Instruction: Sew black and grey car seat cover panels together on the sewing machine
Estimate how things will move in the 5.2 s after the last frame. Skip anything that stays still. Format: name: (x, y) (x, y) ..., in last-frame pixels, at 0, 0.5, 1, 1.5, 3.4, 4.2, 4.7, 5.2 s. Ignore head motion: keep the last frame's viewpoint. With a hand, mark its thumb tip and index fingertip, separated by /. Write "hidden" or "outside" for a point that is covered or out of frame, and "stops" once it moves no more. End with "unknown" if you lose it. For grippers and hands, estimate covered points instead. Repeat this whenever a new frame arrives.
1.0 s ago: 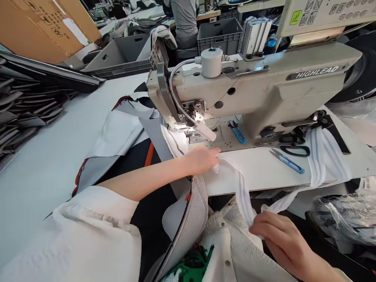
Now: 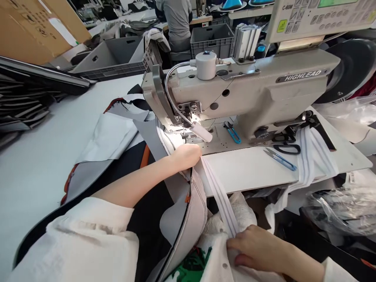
black and grey car seat cover: (140, 176) (135, 177) (135, 173) (137, 175) (133, 173) (127, 176) (128, 158) (124, 162)
white striped fabric strip: (219, 196) (213, 178) (199, 174) (194, 178) (192, 174) (198, 174) hidden hidden
left hand: (197, 155)/(196, 162) (178, 165)/(180, 158) (186, 157)/(177, 158) (178, 153)/(170, 155) (180, 150)/(183, 146) (181, 150)/(183, 150) (178, 145)/(179, 151) (179, 147)/(181, 153)
right hand: (234, 257)/(235, 253) (189, 156)/(187, 154) (190, 153)/(188, 142) (184, 159)/(184, 141) (194, 147)/(190, 147) (188, 148)/(181, 144) unknown

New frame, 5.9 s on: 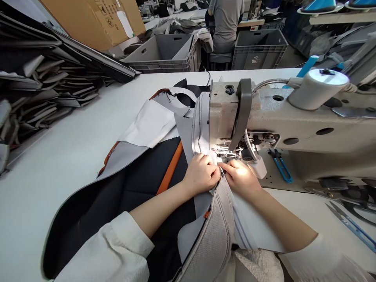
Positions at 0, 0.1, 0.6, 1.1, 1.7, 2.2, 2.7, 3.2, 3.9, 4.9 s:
black and grey car seat cover: (156, 176) (156, 172) (158, 161) (158, 175) (159, 155) (160, 159) (153, 163) stops
white striped fabric strip: (240, 219) (239, 216) (237, 208) (258, 215) (232, 181) (237, 203) (236, 210) stops
left hand: (217, 168)/(212, 174) (217, 166)/(211, 172) (215, 164)/(214, 159) (207, 207)/(221, 178) (195, 168)/(202, 171) (224, 183)/(213, 192) (214, 169)/(214, 167) (216, 170)/(212, 173) (217, 169)/(214, 170) (217, 167)/(215, 167)
right hand: (228, 170)/(219, 165) (228, 168)/(219, 163) (229, 176)/(232, 182) (235, 177)/(242, 186) (197, 186)/(197, 188) (231, 206)/(230, 210) (225, 166)/(222, 167) (223, 172)/(218, 163) (224, 168)/(219, 162) (224, 167)/(219, 161)

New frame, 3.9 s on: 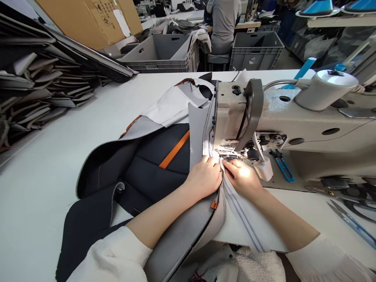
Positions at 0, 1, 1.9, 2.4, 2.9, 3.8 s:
black and grey car seat cover: (156, 166) (156, 164) (161, 159) (165, 157) (170, 155) (159, 158)
white striped fabric strip: (240, 210) (241, 209) (252, 214) (262, 229) (235, 186) (242, 211)
left hand: (220, 170)/(217, 171) (221, 168)/(217, 168) (193, 172)/(199, 174) (217, 173)/(215, 173) (208, 175)/(209, 174) (213, 195)/(220, 172)
right hand: (227, 169)/(222, 163) (227, 168)/(221, 162) (235, 173)/(234, 176) (218, 180)/(218, 186) (197, 194)/(193, 179) (238, 174)/(231, 172)

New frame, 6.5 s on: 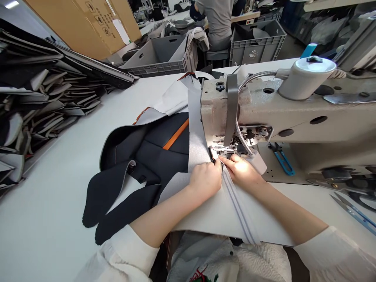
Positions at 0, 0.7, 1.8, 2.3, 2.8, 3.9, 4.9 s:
black and grey car seat cover: (157, 153) (157, 165) (158, 164) (157, 160) (157, 156) stops
white striped fabric strip: (238, 205) (241, 219) (237, 211) stops
left hand: (216, 173)/(219, 159) (201, 228)/(211, 205) (216, 197)/(216, 170) (216, 183)/(216, 162) (216, 182)/(216, 167) (216, 164)/(216, 157) (216, 184)/(217, 165)
right hand: (226, 165)/(218, 158) (212, 177)/(211, 178) (228, 178)/(233, 184) (224, 171)/(216, 161) (224, 167)/(229, 176) (222, 169)/(218, 161) (228, 170)/(217, 162)

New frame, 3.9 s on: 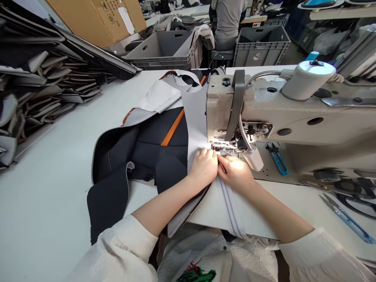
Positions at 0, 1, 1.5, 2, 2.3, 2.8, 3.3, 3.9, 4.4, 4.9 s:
black and grey car seat cover: (157, 149) (157, 147) (159, 142) (157, 151) (155, 150) (157, 138) (157, 134) (157, 133) (158, 127) (157, 126)
white striped fabric strip: (230, 205) (231, 204) (228, 202) (229, 206) (227, 207) (230, 203) (231, 208) (231, 200) (234, 195) (241, 197)
left hand: (214, 160)/(215, 154) (213, 179)/(215, 161) (191, 198)/(207, 177) (221, 197)/(224, 184) (210, 190)/(216, 177) (208, 168)/(214, 159) (201, 172)/(212, 166) (205, 164)/(212, 160) (207, 155)/(212, 150) (205, 157)/(213, 151)
right hand: (220, 165)/(217, 158) (225, 167)/(216, 159) (227, 165)/(217, 157) (232, 164)/(227, 164) (223, 171)/(217, 167) (222, 166)/(216, 162) (229, 185)/(223, 186) (224, 166)/(214, 160) (228, 165)/(216, 157) (305, 202)/(295, 192)

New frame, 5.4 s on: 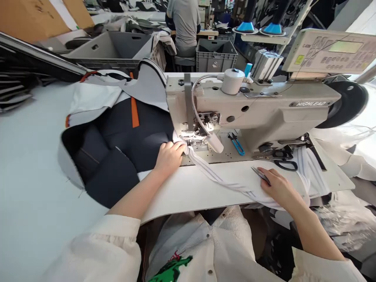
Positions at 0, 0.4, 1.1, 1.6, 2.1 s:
black and grey car seat cover: (123, 132) (112, 149) (106, 150) stops
white striped fabric strip: (217, 179) (205, 206) (201, 188) (195, 181) (200, 179)
blue thread snips: (264, 177) (224, 176) (191, 175) (186, 175) (192, 177)
left hand: (179, 153)/(186, 146) (176, 187)/(178, 175) (178, 169)/(178, 169) stops
right hand: (262, 178)/(257, 169) (225, 177)/(219, 174) (187, 177)/(189, 178) (180, 176)/(181, 177) (187, 178)/(190, 181)

